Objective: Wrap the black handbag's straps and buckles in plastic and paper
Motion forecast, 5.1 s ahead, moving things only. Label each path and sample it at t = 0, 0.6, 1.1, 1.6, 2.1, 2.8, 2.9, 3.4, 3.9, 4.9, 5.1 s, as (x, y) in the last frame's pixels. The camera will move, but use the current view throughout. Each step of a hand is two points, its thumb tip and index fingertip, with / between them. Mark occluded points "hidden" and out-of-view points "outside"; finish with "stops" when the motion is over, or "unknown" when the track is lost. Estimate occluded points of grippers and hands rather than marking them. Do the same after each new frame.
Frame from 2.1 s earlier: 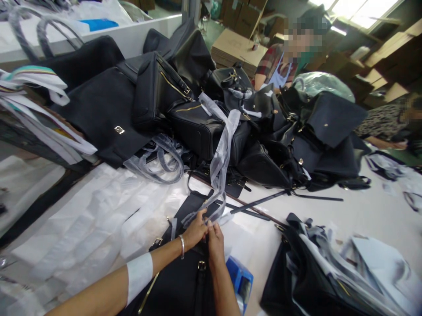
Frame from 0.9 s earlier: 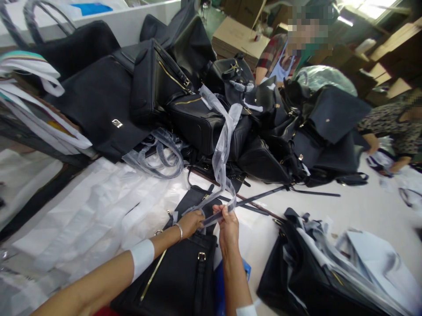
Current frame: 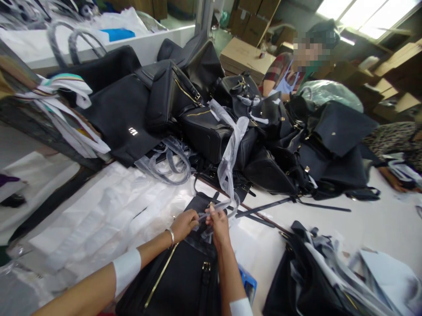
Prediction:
black handbag with gold zipper: (181, 272) (182, 271) (177, 261) (181, 266) (185, 257) (185, 257) (185, 257) (185, 257) (185, 257) (177, 269) (177, 285)
white wrapping paper sheet: hidden hidden hidden hidden hidden (244, 247) (245, 246) (242, 246) (236, 254) (191, 269) (186, 263)
left hand: (198, 221)/(199, 222) (193, 220)/(194, 224) (160, 234)/(159, 245) (123, 255)/(129, 244) (125, 248)/(125, 242) (225, 260)/(227, 255) (232, 249)/(234, 238) (233, 239)/(233, 238) (238, 253)/(236, 254) (156, 262)/(160, 256) (153, 270)/(164, 260)
right hand: (211, 207)/(211, 206) (197, 219)/(200, 220) (192, 229)/(195, 223) (174, 244)/(179, 235) (234, 284)/(232, 286) (258, 253)/(254, 249) (260, 253)/(257, 247) (257, 247)/(253, 237) (246, 251)/(240, 241) (197, 271)/(200, 256) (189, 269)/(193, 251)

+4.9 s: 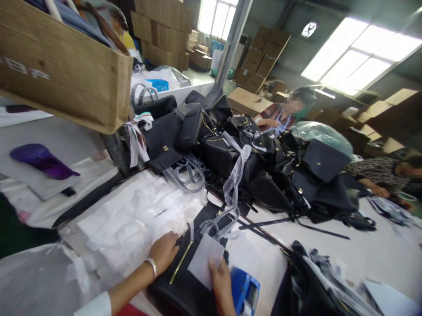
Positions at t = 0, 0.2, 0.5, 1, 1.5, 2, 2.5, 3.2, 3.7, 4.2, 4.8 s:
black handbag with gold zipper: (188, 268) (190, 277) (195, 264) (202, 263) (193, 273) (193, 275) (187, 277) (185, 276) (200, 267) (202, 268) (190, 273)
white wrapping paper sheet: (206, 259) (203, 251) (179, 258) (179, 251) (180, 252) (179, 256) (177, 257) (176, 254) (180, 253) (178, 248) (183, 239)
left hand: (179, 247)/(181, 244) (183, 246)/(189, 241) (176, 247)/(183, 238) (176, 244)/(181, 227) (181, 242)/(188, 235) (182, 248)/(191, 233) (182, 240)/(192, 236) (180, 236)/(188, 230) (178, 233)/(186, 231) (181, 236)/(185, 231) (183, 239)/(190, 233)
right hand: (211, 259)/(212, 251) (206, 253)/(208, 244) (176, 253)/(179, 238) (181, 251)/(185, 236) (182, 248)/(193, 230) (190, 231)/(188, 234) (193, 241)/(195, 231) (189, 236)/(190, 229) (191, 244)/(189, 235) (185, 238)/(182, 235) (189, 234)/(191, 245)

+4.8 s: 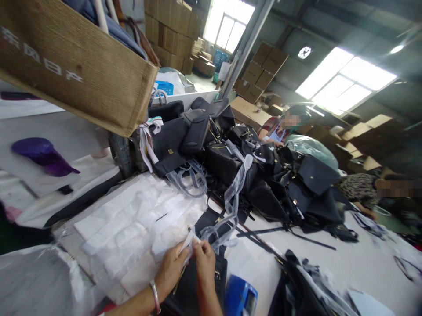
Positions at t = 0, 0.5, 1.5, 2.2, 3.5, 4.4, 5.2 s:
black handbag with gold zipper: (191, 281) (191, 286) (207, 306) (211, 307) (206, 297) (197, 297) (198, 289)
white wrapping paper sheet: (189, 246) (193, 250) (200, 268) (202, 269) (201, 268) (200, 264) (185, 263)
left hand: (191, 246)/(196, 240) (190, 255)/(197, 249) (208, 272)/(202, 268) (209, 277)/(201, 271) (206, 271)/(201, 273) (205, 269)/(201, 269) (196, 256)/(198, 262)
right hand: (196, 242)/(196, 253) (200, 245)/(199, 252) (209, 267)/(209, 263) outside unknown

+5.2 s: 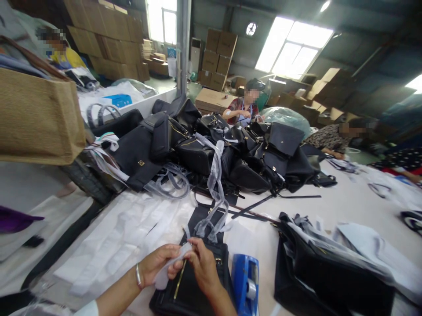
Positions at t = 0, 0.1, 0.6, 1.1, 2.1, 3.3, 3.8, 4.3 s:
black handbag with gold zipper: (190, 281) (190, 280) (191, 283) (208, 281) (209, 291) (189, 290) (189, 289) (190, 293)
white wrapping paper sheet: (173, 263) (173, 263) (173, 266) (182, 265) (186, 271) (175, 270) (169, 271) (185, 262)
left hand: (182, 253)/(187, 257) (182, 253)/(187, 257) (184, 254)/(188, 260) (189, 261)/(189, 272) (193, 264)/(192, 273) (184, 259)/(187, 263) (180, 262)/(184, 266) (193, 264)/(192, 266)
right hand: (190, 253)/(188, 243) (191, 253)/(187, 242) (190, 258)/(184, 250) (253, 276)/(250, 275) outside (194, 262)/(194, 243) (189, 258)/(184, 251) (194, 254)/(190, 253)

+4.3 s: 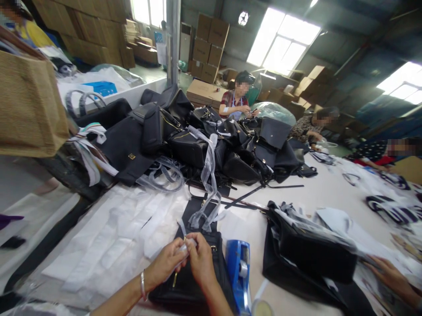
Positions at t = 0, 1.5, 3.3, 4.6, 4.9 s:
black handbag with gold zipper: (188, 276) (192, 266) (191, 270) (195, 268) (194, 267)
white wrapping paper sheet: (183, 249) (178, 251) (178, 257) (173, 256) (171, 257)
left hand: (190, 250)/(189, 253) (185, 254)/(182, 253) (182, 252)/(179, 262) (179, 245)/(181, 251) (177, 249)/(176, 256)
right hand: (191, 242)/(187, 241) (221, 298)/(220, 283) unknown

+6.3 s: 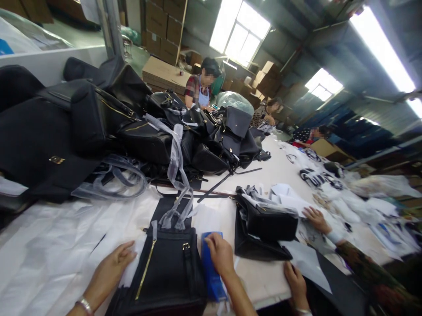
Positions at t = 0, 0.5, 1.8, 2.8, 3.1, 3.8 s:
black handbag with gold zipper: (165, 268) (165, 268) (165, 268) (165, 268) (166, 275) (167, 258)
white wrapping paper sheet: (210, 220) (214, 217) (226, 207) (173, 234) (162, 252) (201, 262)
left hand: (136, 250)/(134, 243) (194, 228)/(195, 222) (215, 220)/(215, 221) (177, 234)/(177, 231) (162, 260)/(169, 244) (199, 273)/(206, 257)
right hand: (209, 238)/(208, 241) (224, 218)/(223, 211) (235, 204)/(232, 204) (213, 234)/(210, 237) (185, 262)/(187, 246) (210, 253)/(207, 253)

